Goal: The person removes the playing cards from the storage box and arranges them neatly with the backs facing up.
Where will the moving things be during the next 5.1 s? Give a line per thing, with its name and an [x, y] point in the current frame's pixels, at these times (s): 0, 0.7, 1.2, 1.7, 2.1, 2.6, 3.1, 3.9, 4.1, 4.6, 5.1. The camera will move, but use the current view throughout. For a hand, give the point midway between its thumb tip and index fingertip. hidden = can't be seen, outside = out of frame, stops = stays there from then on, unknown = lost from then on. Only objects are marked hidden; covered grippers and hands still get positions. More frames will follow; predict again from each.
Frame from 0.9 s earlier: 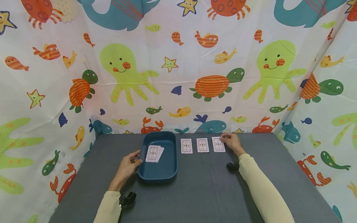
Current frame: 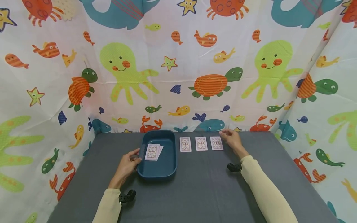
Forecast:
right hand: [221, 131] [214, 129] [203, 129] [191, 130] [180, 131] [166, 130] [159, 130] [157, 134] [155, 135] [155, 140] [156, 145]

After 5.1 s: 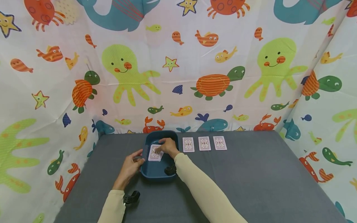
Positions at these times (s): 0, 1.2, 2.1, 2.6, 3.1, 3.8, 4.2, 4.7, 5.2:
patterned-back playing card: [156, 152] [155, 148] [158, 144] [169, 145] [187, 145] [209, 145] [218, 146] [226, 146] [234, 144]
right hand: [159, 146] [160, 141] [163, 136] [173, 136] [190, 135] [213, 135] [221, 136] [230, 136] [237, 136]

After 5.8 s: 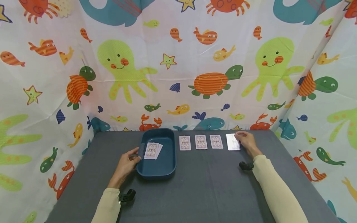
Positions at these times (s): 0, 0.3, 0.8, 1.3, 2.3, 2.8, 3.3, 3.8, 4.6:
right hand: [236, 134] [236, 134] [235, 134] [235, 130] [221, 129] [207, 132] [190, 134] [178, 136] [160, 138]

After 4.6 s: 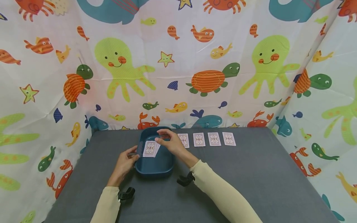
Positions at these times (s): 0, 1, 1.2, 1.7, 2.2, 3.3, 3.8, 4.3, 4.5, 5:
patterned-back playing card: [150, 149] [150, 149] [150, 149] [150, 149] [150, 149] [151, 146] [150, 144] [149, 143] [149, 142] [152, 142]
right hand: [158, 136] [152, 132] [152, 133] [151, 135] [153, 140] [154, 142] [155, 137] [154, 135] [154, 133] [157, 133]

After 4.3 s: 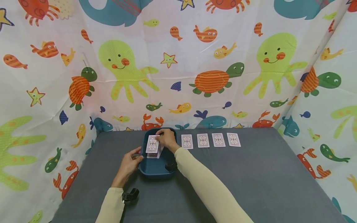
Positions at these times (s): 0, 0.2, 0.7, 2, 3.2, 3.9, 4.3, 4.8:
patterned-back playing card: [153, 144] [152, 143] [155, 143] [185, 144] [186, 159] stops
right hand: [158, 136] [157, 134] [160, 134] [190, 136] [192, 150] [191, 150] [193, 148] [195, 141]

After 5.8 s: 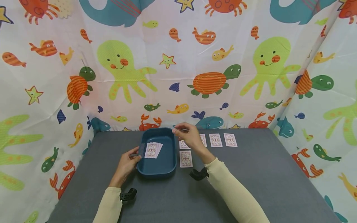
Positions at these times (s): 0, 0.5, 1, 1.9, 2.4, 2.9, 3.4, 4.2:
right hand: [175, 129] [162, 129] [156, 132] [156, 138] [155, 139] [156, 143] stops

